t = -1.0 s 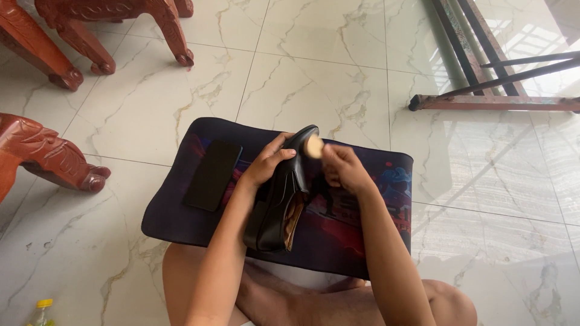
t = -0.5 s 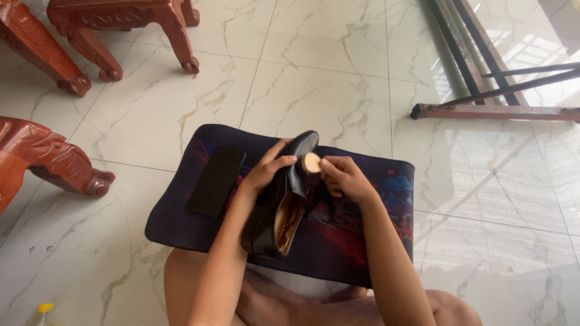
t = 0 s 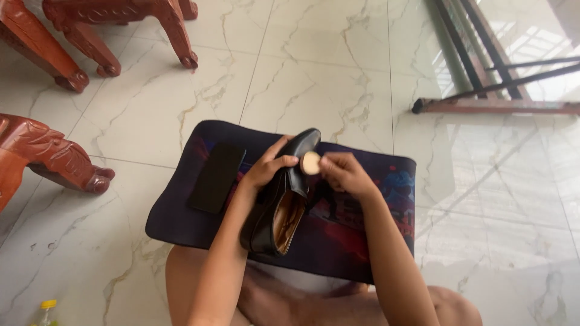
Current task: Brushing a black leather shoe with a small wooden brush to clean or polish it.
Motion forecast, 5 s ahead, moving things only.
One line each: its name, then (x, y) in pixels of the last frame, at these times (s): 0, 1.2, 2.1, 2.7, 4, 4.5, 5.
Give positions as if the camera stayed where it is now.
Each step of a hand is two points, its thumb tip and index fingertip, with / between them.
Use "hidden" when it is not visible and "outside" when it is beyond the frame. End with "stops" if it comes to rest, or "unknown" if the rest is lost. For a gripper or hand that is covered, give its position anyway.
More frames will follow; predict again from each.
small wooden brush: (314, 164) (328, 153) (326, 153) (331, 149) (324, 169) (323, 184) (324, 161)
right hand: (323, 158)/(324, 173) (332, 150)/(340, 141) (326, 150)/(333, 143) (332, 145)/(340, 139) (326, 174)/(323, 155) (326, 178)/(314, 176) (325, 168)/(326, 154)

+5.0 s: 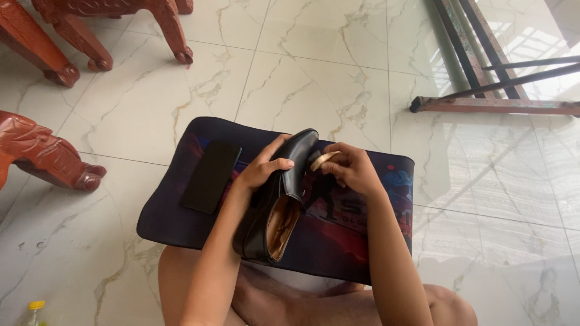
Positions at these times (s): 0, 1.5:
black leather shoe: (276, 196) (281, 181)
left hand: (297, 165)/(304, 142) (295, 145)/(309, 120)

